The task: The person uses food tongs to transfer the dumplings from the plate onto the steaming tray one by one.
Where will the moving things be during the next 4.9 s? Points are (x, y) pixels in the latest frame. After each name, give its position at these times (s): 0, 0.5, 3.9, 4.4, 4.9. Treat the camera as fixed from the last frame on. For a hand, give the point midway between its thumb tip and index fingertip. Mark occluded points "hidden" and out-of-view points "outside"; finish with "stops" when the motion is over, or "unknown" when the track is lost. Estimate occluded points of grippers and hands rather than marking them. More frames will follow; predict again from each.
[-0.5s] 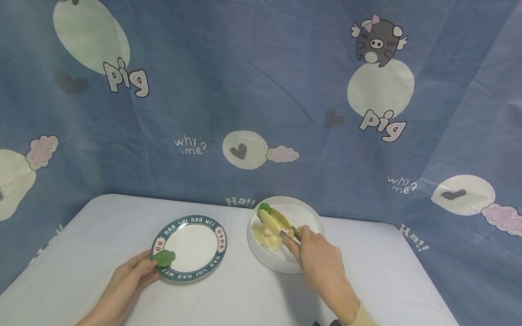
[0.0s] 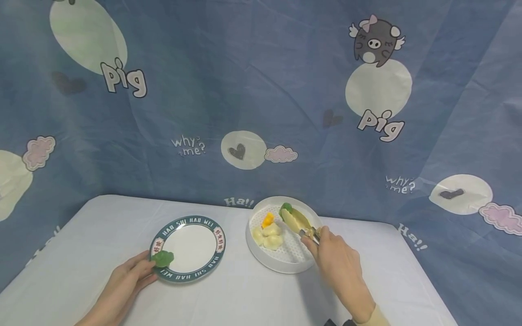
yellow-tipped food tongs: (306, 230) (297, 232) (184, 271) (193, 266) (219, 255)
green dumpling: (286, 209) hidden (276, 221) stops
green dumpling: (162, 259) (162, 259) (163, 260) (173, 254) (197, 244)
right hand: (304, 242) (296, 244) (187, 279) (196, 271) (219, 265)

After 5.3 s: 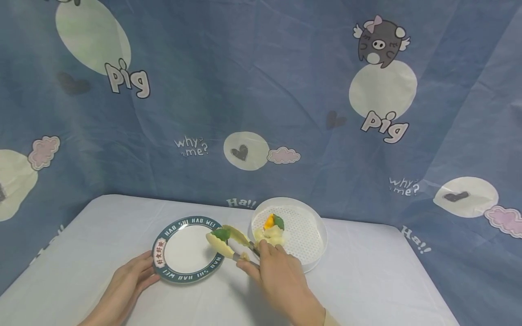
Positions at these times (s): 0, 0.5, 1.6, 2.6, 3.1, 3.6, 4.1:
yellow-tipped food tongs: (241, 248) (276, 243) (306, 238) (267, 247) (240, 258) (221, 264) (214, 266)
green dumpling: (220, 235) (257, 224) (286, 236) stops
right hand: (242, 260) (275, 254) (304, 252) (268, 256) (241, 268) (222, 274) (218, 276)

